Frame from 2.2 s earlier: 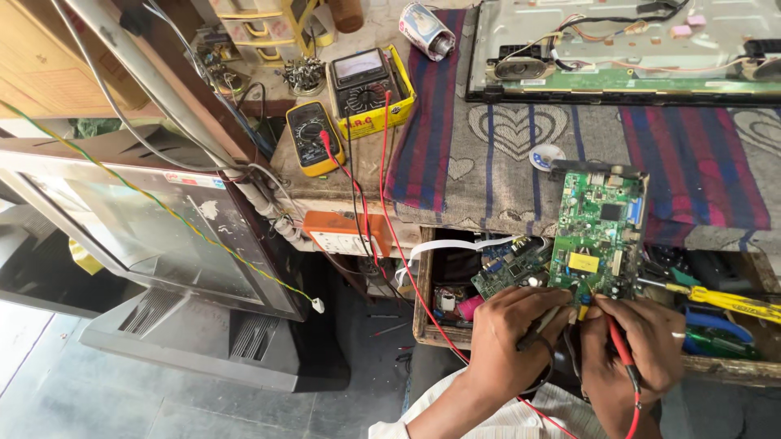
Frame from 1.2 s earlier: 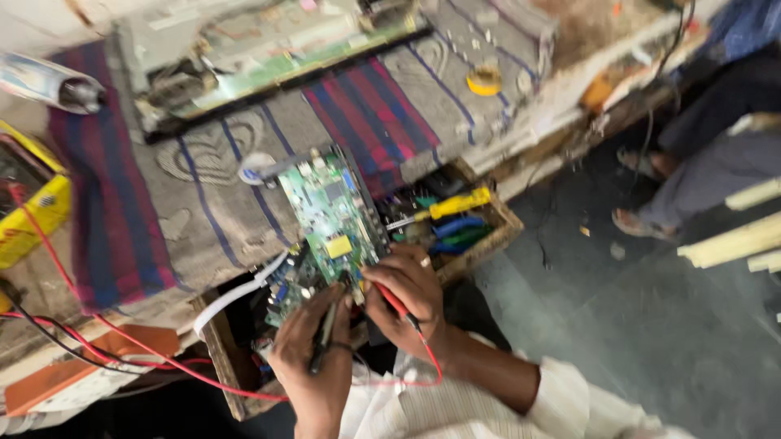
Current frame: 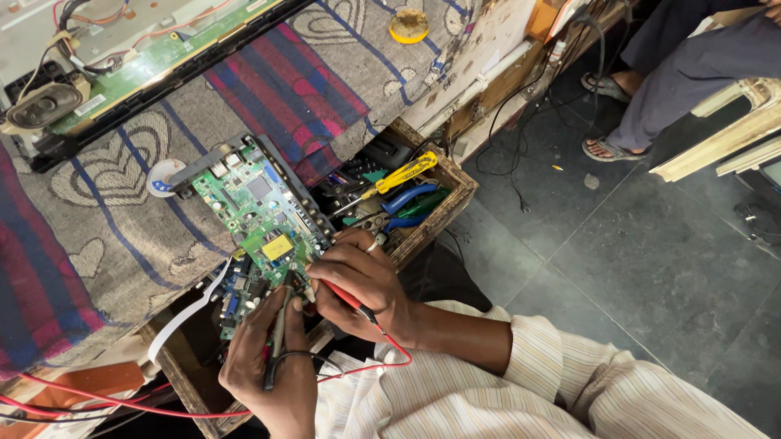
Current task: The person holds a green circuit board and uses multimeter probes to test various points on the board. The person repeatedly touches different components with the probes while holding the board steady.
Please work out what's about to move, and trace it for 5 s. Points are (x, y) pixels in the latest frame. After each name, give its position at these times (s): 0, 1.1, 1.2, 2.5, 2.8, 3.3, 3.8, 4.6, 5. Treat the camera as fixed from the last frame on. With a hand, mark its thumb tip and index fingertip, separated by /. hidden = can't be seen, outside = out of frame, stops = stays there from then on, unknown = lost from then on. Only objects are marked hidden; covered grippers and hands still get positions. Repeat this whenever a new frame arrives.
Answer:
black multimeter probe: (276, 341) (275, 350) (275, 351) (272, 350) (271, 351) stops
left hand: (292, 302)/(277, 289) (290, 310)/(274, 298) (289, 310)/(273, 299) (286, 311)/(272, 298) (285, 312)/(270, 299) stops
right hand: (319, 284)/(312, 270) (316, 279)/(299, 270) (316, 279)/(299, 270) (310, 281)/(293, 272) stops

